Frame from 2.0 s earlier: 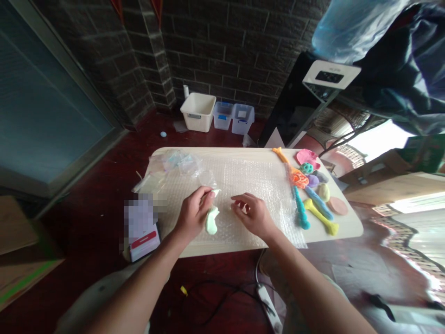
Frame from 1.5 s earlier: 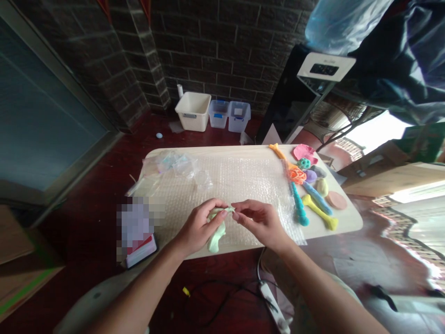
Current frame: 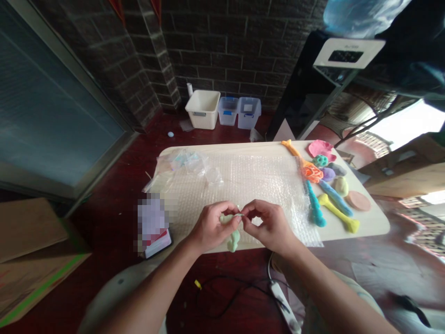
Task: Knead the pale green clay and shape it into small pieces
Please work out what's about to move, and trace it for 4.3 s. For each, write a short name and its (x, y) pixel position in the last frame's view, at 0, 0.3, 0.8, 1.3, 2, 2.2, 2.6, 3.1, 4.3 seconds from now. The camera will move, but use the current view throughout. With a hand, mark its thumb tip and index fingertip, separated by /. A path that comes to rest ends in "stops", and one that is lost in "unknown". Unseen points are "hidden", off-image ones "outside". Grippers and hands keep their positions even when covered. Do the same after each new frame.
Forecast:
large pale green clay lump: (233, 235) (229, 235) (227, 229) stops
left hand: (240, 216)/(239, 217) (237, 213)/(236, 216) (232, 206)/(231, 208) (237, 212)/(236, 207) (236, 214)/(236, 211) (237, 214)/(236, 211) (235, 212)/(235, 210) (236, 218)/(237, 214) (237, 220)/(238, 216)
right hand: (242, 220)/(240, 219) (235, 218)/(237, 219) (233, 212)/(231, 208) (236, 212)/(237, 211) (236, 209)/(235, 212) (236, 213)/(237, 212) (235, 211)/(235, 214) (236, 205)/(242, 226) (236, 209)/(243, 229)

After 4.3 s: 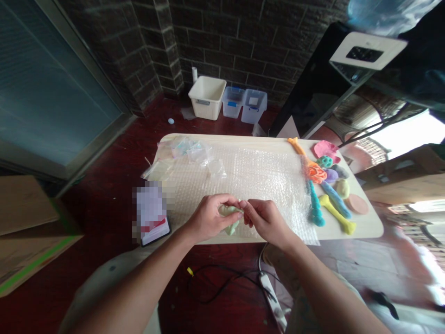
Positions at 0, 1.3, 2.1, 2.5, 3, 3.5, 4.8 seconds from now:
large pale green clay lump: (231, 220) (229, 221) (226, 214) (225, 205) (210, 207) (210, 207) hidden
left hand: (240, 214)/(241, 211) (237, 207)/(238, 210) (228, 192)/(231, 188) (221, 185)/(220, 187) (211, 181)/(217, 180) (220, 188)/(223, 181) (239, 195)/(243, 195)
right hand: (241, 203)/(246, 224) (243, 212)/(240, 213) (257, 189)/(253, 189) (262, 186)/(259, 191) (254, 194)/(252, 193) (250, 198)/(252, 204) (254, 198)/(250, 195)

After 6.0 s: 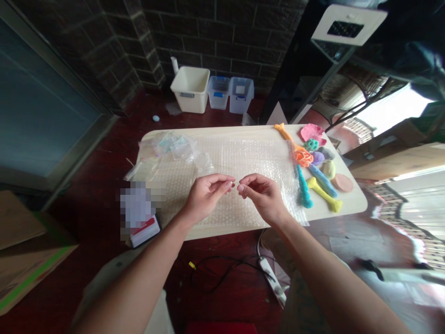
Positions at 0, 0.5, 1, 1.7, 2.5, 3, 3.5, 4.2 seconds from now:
right hand: (238, 187)/(240, 187) (234, 190)/(236, 186) (232, 192)/(233, 187) (232, 191)/(232, 187) (232, 191)/(231, 185) (236, 186)/(235, 188) (235, 188)/(240, 186) (238, 183)/(237, 185)

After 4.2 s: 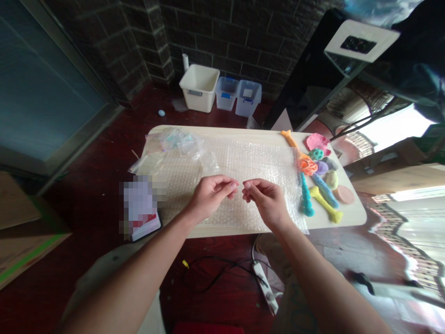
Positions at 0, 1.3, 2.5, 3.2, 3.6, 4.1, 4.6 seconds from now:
small pale green clay piece: hidden (240, 186) (240, 188) (240, 187) (243, 183) (225, 196) (231, 196)
left hand: (239, 185)/(240, 188) (242, 189)/(239, 185) (241, 191)/(239, 189) (242, 192)/(237, 187) (235, 183)/(234, 181) (224, 200)/(225, 191) (229, 200)/(231, 197)
right hand: (245, 185)/(243, 187) (243, 191)/(245, 188) (240, 194)/(241, 191) (241, 192)/(242, 190) (244, 184)/(243, 187) (228, 198)/(228, 198) (234, 198)/(231, 197)

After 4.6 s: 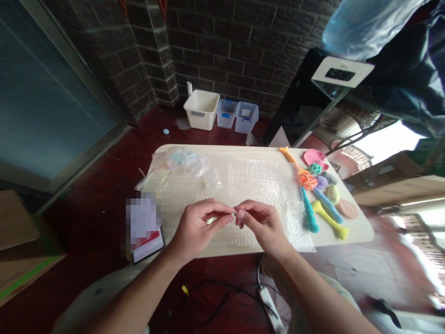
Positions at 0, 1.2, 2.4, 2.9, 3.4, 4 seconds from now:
large pale green clay lump: (211, 221) (218, 214) (206, 237) (203, 243) (207, 263) (218, 274)
left hand: (233, 216)/(234, 213) (213, 196)/(212, 195) (228, 207)/(227, 219) (230, 213)/(230, 223) (239, 236)/(236, 246) (248, 246)/(243, 253)
right hand: (237, 214)/(234, 213) (236, 203)/(231, 204) (230, 212)/(228, 210) (229, 220)/(229, 218) (240, 241)/(237, 238) (250, 249)/(244, 245)

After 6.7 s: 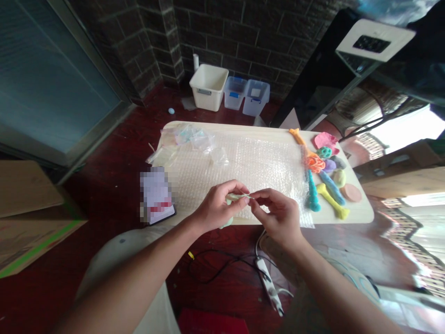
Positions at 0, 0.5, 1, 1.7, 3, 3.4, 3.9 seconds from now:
large pale green clay lump: (230, 209) (232, 215) (236, 220) (228, 224) (213, 177) (209, 173) (211, 178)
left hand: (249, 199)/(250, 196) (250, 198)/(251, 197) (253, 197)/(252, 197) (252, 199)/(250, 202) (212, 158)/(215, 154) (207, 152)/(209, 150) (208, 164)/(211, 162)
right hand: (250, 203)/(249, 200) (251, 201)/(251, 199) (252, 203)/(252, 201) (251, 205)/(250, 205) (265, 177)/(265, 176) (254, 177)/(254, 181) (250, 179)/(248, 178)

